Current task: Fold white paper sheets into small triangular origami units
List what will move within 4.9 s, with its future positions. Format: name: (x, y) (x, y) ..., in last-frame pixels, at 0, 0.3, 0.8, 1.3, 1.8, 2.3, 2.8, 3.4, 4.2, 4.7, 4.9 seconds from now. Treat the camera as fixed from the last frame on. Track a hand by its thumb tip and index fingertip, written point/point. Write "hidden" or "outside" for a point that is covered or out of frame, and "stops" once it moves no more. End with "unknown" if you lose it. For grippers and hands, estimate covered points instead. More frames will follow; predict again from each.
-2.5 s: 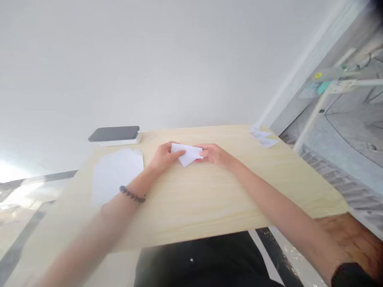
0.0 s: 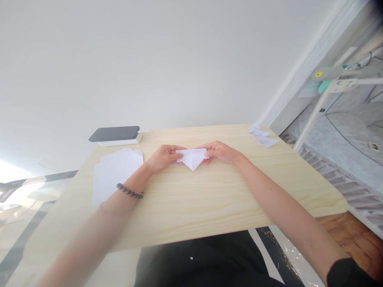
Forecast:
folded white paper: (192, 158) (191, 156) (189, 151) (190, 153) (189, 149) (188, 151) stops
left hand: (184, 156)/(188, 151) (184, 154)/(186, 150) (184, 151)/(183, 147) (181, 157)/(187, 155) (182, 156)/(188, 155) (182, 155)/(185, 153) (181, 153)/(184, 154) (183, 154)/(185, 154) (182, 154)/(183, 152) (179, 154)/(183, 152) (181, 155)/(186, 159)
right hand: (205, 157)/(193, 150) (205, 155)/(195, 152) (199, 148)/(198, 152) (203, 154)/(198, 154) (199, 152)/(195, 154) stops

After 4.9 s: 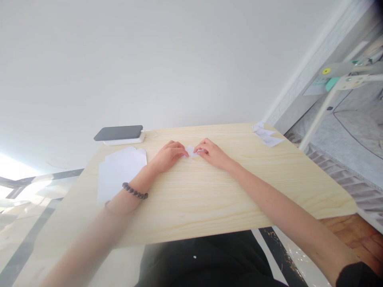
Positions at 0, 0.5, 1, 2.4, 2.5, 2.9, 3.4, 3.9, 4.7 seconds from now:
right hand: (201, 153)/(195, 154) (201, 152)/(194, 155) (202, 153)/(194, 155) (196, 156)/(195, 149) (196, 156)/(195, 148) (204, 155)/(197, 145) (213, 152)/(203, 144) (198, 156)/(198, 148) (211, 153)/(202, 147)

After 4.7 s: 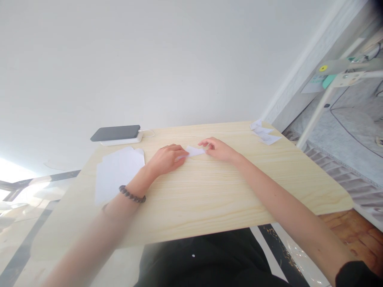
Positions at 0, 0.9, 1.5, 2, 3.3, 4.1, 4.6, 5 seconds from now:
folded white paper: (193, 151) (189, 152) (192, 150) (189, 150) (190, 148) (186, 145) (188, 148) (191, 148)
left hand: (184, 158)/(189, 156) (186, 155)/(187, 155) (180, 152)/(183, 153) (181, 152)/(181, 150) (183, 152)/(182, 154) (186, 151)/(186, 135) (182, 149)/(184, 144) (184, 150)/(186, 149)
right hand: (209, 152)/(199, 146) (194, 154)/(191, 154) (199, 150)/(195, 150) (199, 150)/(196, 151) (200, 142)/(195, 147) (199, 147)/(198, 147) (200, 147)/(197, 146) (201, 144)/(199, 143)

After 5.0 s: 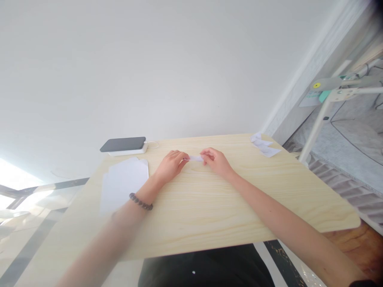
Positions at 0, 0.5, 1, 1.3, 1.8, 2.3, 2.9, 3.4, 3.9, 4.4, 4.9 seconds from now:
folded white paper: (194, 159) (190, 158) (191, 158) (191, 159) (191, 158) (191, 157) (191, 156) (190, 161) (187, 166) (181, 172) (179, 174)
right hand: (203, 156)/(201, 155) (201, 157)/(198, 156) (200, 159)/(197, 158) (200, 159)/(198, 159) (200, 159)/(199, 161) (202, 158)/(198, 156) (202, 157)/(200, 155) (199, 162)/(200, 156) (200, 161)/(200, 160) (198, 165)/(194, 166) (199, 166)/(190, 168)

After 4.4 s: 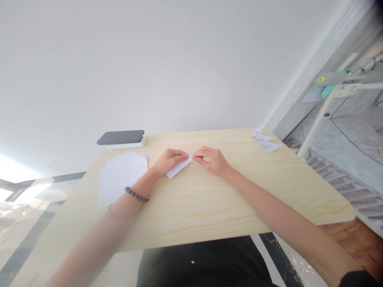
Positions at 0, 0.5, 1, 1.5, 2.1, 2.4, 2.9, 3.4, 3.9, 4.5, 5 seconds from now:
folded white paper: (180, 166) (178, 168) (180, 168) (181, 168) (181, 168) (180, 168) (180, 169) (181, 169) (181, 169) (185, 159) (192, 152)
right hand: (198, 159)/(193, 160) (198, 160)/(189, 162) (197, 161)/(197, 163) (198, 163)/(196, 167) (198, 163)/(196, 168) (196, 164)/(195, 168) (197, 165)/(196, 168) (197, 164)/(195, 169) (198, 163)/(196, 169) (200, 159)/(198, 162) (200, 158)/(195, 149)

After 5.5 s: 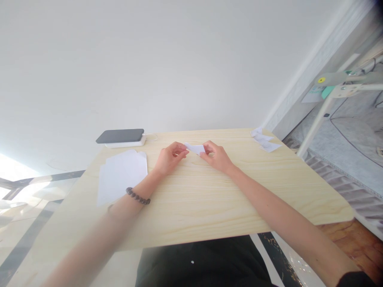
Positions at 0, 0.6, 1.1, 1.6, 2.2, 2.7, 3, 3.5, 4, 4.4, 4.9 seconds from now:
left hand: (188, 152)/(185, 151) (188, 152)/(186, 150) (188, 154)/(188, 152) (187, 154)/(189, 154) (188, 153)/(188, 154) (189, 154)/(188, 156) (190, 155)/(188, 156) (190, 158)/(188, 159) (189, 155)/(190, 158) (188, 155)/(187, 157) (187, 154)/(185, 157)

